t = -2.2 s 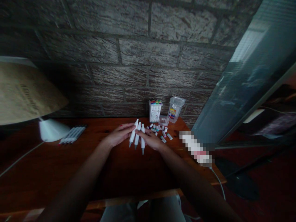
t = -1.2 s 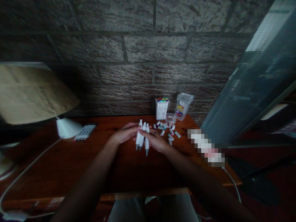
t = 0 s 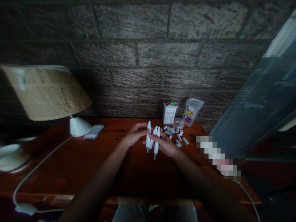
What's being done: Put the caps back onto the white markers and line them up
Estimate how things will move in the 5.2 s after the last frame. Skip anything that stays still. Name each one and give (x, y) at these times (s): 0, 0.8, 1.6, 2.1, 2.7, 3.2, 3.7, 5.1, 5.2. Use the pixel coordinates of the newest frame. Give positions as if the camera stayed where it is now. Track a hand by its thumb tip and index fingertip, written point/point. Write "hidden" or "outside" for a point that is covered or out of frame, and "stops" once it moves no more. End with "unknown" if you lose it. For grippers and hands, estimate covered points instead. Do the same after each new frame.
pair of white markers: (155, 141) (154, 145) stops
white marker: (99, 131) (99, 131) (99, 131) (100, 134) (139, 135) (154, 131) (151, 133) stops
left hand: (150, 132)/(150, 131) (150, 133)/(148, 134) (147, 132)/(145, 135) (119, 127)/(110, 125) (141, 133)/(141, 128) (152, 128)/(152, 127) (153, 133)/(155, 132) (154, 134)/(154, 133) (153, 132)/(153, 131)
right hand: (149, 135)/(146, 137) (149, 134)/(161, 143) (153, 136)/(156, 132) (153, 134)/(154, 135) (155, 133)/(154, 131) (151, 135)/(150, 135) (147, 140)/(148, 144) (148, 139)/(149, 142) (149, 137)/(151, 140)

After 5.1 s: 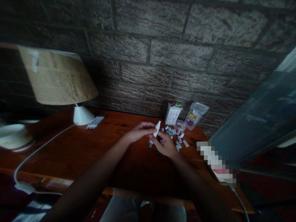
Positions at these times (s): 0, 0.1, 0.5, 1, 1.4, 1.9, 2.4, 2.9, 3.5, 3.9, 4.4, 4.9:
white marker: (156, 130) (156, 129) (163, 126) (154, 134) (152, 134) (147, 135) stops
white marker: (99, 122) (99, 122) (99, 122) (99, 122) (99, 122) (99, 122) (99, 122) (99, 122) (100, 125) (115, 127) (138, 130) (146, 136)
white marker: (96, 122) (96, 122) (96, 122) (96, 122) (96, 122) (96, 122) (96, 122) (96, 122) (96, 124) (115, 125) (145, 128) (155, 136)
left hand: (157, 132)/(156, 131) (157, 129)/(156, 129) (152, 121)/(149, 126) (157, 126)/(153, 132) (156, 126)/(153, 128) (149, 128)/(147, 131) (149, 128)/(147, 131) (120, 120)/(111, 117) (120, 120)/(110, 116) (121, 123)/(121, 121) (147, 127)/(147, 129) (157, 126)/(160, 132)
right hand: (150, 135)/(151, 139) (151, 134)/(152, 137) (160, 124)/(162, 131) (150, 132)/(154, 139) (152, 130)/(153, 139) (157, 127)/(155, 133) (159, 127)/(157, 132) (158, 128)/(157, 133) (158, 127)/(157, 131) (157, 127)/(157, 133) (156, 127)/(156, 132) (158, 127)/(161, 132)

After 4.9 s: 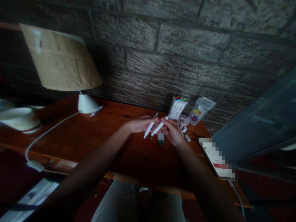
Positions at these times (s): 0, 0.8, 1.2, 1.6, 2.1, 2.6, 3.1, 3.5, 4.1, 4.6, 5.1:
white marker: (149, 128) (152, 128) (147, 126) (150, 123) (153, 124) (152, 123) (151, 121) (155, 122) (156, 121) (156, 121) (147, 118)
white marker: (158, 128) (159, 131) (168, 133) (158, 127) (164, 127) (164, 127) (172, 122) (168, 115) (166, 114) (168, 115) (198, 116)
left hand: (160, 119)/(162, 126) (160, 116)/(163, 126) (159, 117)/(156, 122) (156, 115)/(158, 121) (158, 118)/(160, 119) (157, 116)/(159, 118) (155, 114)/(156, 114) (155, 117)/(157, 115) (155, 119)/(158, 114) (155, 118)/(157, 114) (148, 115)/(149, 113)
right hand: (162, 120)/(164, 125) (163, 121)/(165, 127) (165, 117)/(165, 125) (161, 120)/(158, 120) (163, 118)/(161, 119) (164, 117)/(162, 118) (174, 113)/(173, 114) (174, 112)/(173, 112) (173, 113)/(171, 112) (178, 111)/(175, 111) (204, 109)/(197, 111)

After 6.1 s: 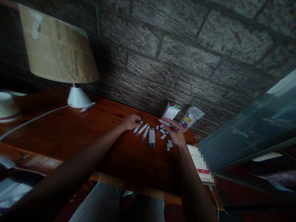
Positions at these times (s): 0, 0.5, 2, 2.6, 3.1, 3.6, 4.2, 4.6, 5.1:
white marker: (138, 127) (139, 130) (146, 131) stops
white marker: (165, 123) (155, 137) (159, 137) stops
white marker with red tip: (88, 107) (88, 107) (84, 108) (127, 123) (142, 131) (138, 133) (141, 134) stops
left hand: (140, 123)/(142, 123) (144, 125)/(144, 127) (112, 108)/(100, 104) (130, 121)/(132, 121) (145, 123)/(142, 126) (142, 123)/(141, 124) (145, 125)/(144, 127) (145, 125)/(144, 127) (143, 122)/(142, 124)
right hand: (162, 124)/(162, 119) (158, 134)/(153, 136) (161, 125)/(159, 123) (160, 126)/(158, 123) (160, 126)/(156, 123) (175, 125)/(174, 124) (170, 128)/(170, 128) (169, 126)/(168, 128) (174, 122)/(175, 120)

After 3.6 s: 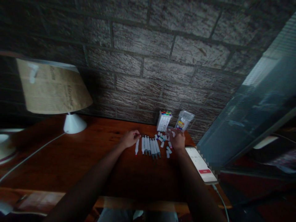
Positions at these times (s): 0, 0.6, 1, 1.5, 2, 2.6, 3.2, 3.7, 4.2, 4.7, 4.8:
clear plastic lid: (172, 132) (172, 132) (171, 132) (172, 130) (151, 134) (148, 132) (146, 130) (145, 131) (149, 131) (147, 133) (147, 133)
left hand: (140, 135)/(139, 136) (143, 137)/(142, 139) (143, 137)/(142, 139) (141, 134)/(140, 136) (151, 143)/(153, 128) (146, 133)/(147, 132) (147, 131)/(145, 125) (145, 127)/(144, 126) (146, 130)/(145, 128) stops
right hand: (171, 131)/(170, 130) (167, 135)/(167, 135) (166, 132)/(165, 135) (169, 128)/(169, 127) (159, 130)/(159, 127) (156, 129)/(154, 133) (150, 133)/(151, 138) (149, 134)/(150, 133) (148, 136)/(151, 127) (147, 137)/(148, 132) (147, 138)/(147, 133)

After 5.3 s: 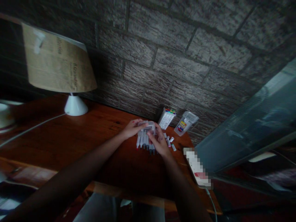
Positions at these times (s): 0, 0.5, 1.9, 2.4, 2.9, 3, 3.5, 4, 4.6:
clear plastic lid: (148, 128) (146, 125) (188, 127) (185, 125) (170, 123) (166, 123) (153, 115) (130, 98) (130, 105)
clear box of colored markers: (166, 118) (166, 118) (167, 115) (166, 109) (132, 113) (130, 116) (135, 123) (129, 118) (129, 119)
left hand: (149, 124)/(146, 125) (148, 123)/(146, 124) (173, 122)/(158, 109) (169, 116)/(162, 106) (133, 120)/(128, 108) (134, 121)/(129, 110) (139, 130)/(135, 115) (136, 124)/(128, 110) (137, 123)/(130, 110)
right hand: (148, 132)/(151, 122) (147, 133)/(149, 130) (194, 127)/(189, 128) (189, 126)/(185, 127) (176, 122)/(171, 124) (173, 122)/(168, 122) (155, 121)/(154, 117) (133, 109)/(132, 103) (133, 114)/(131, 109)

